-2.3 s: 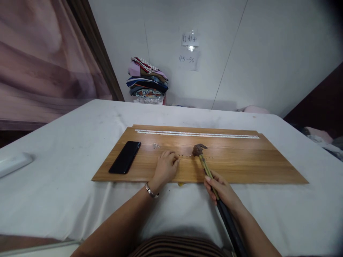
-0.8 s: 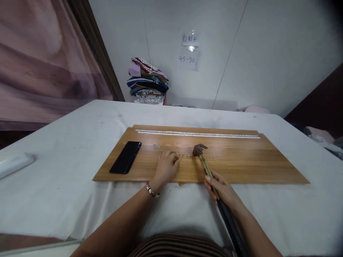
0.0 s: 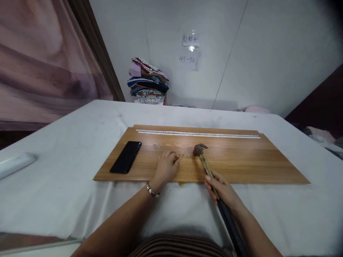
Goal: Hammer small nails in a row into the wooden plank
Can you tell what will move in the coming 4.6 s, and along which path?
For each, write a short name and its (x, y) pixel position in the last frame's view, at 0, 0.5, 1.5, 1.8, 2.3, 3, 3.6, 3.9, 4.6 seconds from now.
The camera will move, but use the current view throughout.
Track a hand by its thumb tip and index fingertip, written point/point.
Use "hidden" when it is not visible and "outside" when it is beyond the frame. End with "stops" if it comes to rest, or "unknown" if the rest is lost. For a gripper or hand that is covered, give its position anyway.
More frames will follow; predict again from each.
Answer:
right hand: (206, 175)/(204, 177) (205, 176)/(208, 182) stops

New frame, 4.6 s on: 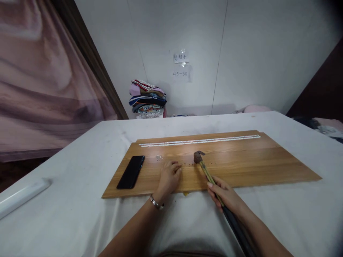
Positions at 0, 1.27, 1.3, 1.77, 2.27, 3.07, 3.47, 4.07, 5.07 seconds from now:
claw hammer with yellow and black handle: (210, 179) (216, 177) (217, 176) (219, 164) (220, 167) (220, 167) (220, 168) (217, 170) (216, 173)
left hand: (180, 168)/(182, 167) (165, 158)/(167, 159) (164, 157)/(166, 158) (154, 162)/(158, 163) (154, 161)/(157, 164) (169, 157)/(170, 161) (167, 155)/(170, 154) (176, 166)/(178, 166) (175, 165)/(176, 167)
right hand: (207, 181)/(210, 188) (213, 183)/(215, 193) (215, 183)/(216, 193) (219, 169)/(222, 182) (218, 173)/(217, 181) (217, 170)/(210, 168) (216, 170)/(212, 171) (214, 172)/(216, 179) (212, 175)/(217, 183)

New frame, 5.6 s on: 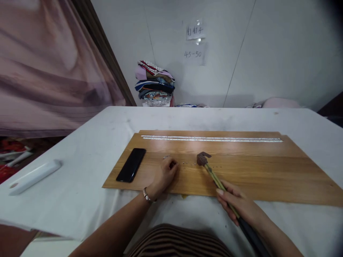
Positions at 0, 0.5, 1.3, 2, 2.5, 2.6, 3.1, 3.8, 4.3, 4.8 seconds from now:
left hand: (176, 165)/(176, 166) (177, 165)/(177, 166) (177, 163)/(179, 165) (177, 164)/(179, 165) (173, 163)/(174, 160) (170, 162)/(170, 161) (168, 159)/(169, 158) (161, 165)/(162, 165) (170, 174)/(168, 178) (171, 174)/(168, 179)

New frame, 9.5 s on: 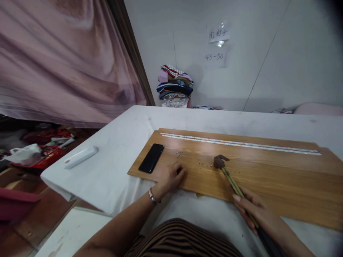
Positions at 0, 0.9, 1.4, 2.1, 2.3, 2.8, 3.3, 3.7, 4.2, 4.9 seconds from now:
left hand: (184, 169)/(182, 173) (176, 156)/(177, 158) (185, 168)/(182, 173) (185, 169)/(182, 174) (185, 169)/(181, 174) (186, 169)/(182, 174) (179, 162)/(180, 163) (177, 156)/(178, 159) (176, 155)/(177, 157) (183, 164)/(184, 165)
right hand: (231, 193)/(236, 204) (232, 195)/(237, 204) (231, 192)/(233, 197) (232, 192)/(235, 198) (232, 193)/(235, 198) (232, 193)/(234, 198) (231, 194)/(230, 198) (232, 194)/(229, 195) (231, 193)/(232, 200) (233, 192)/(236, 196)

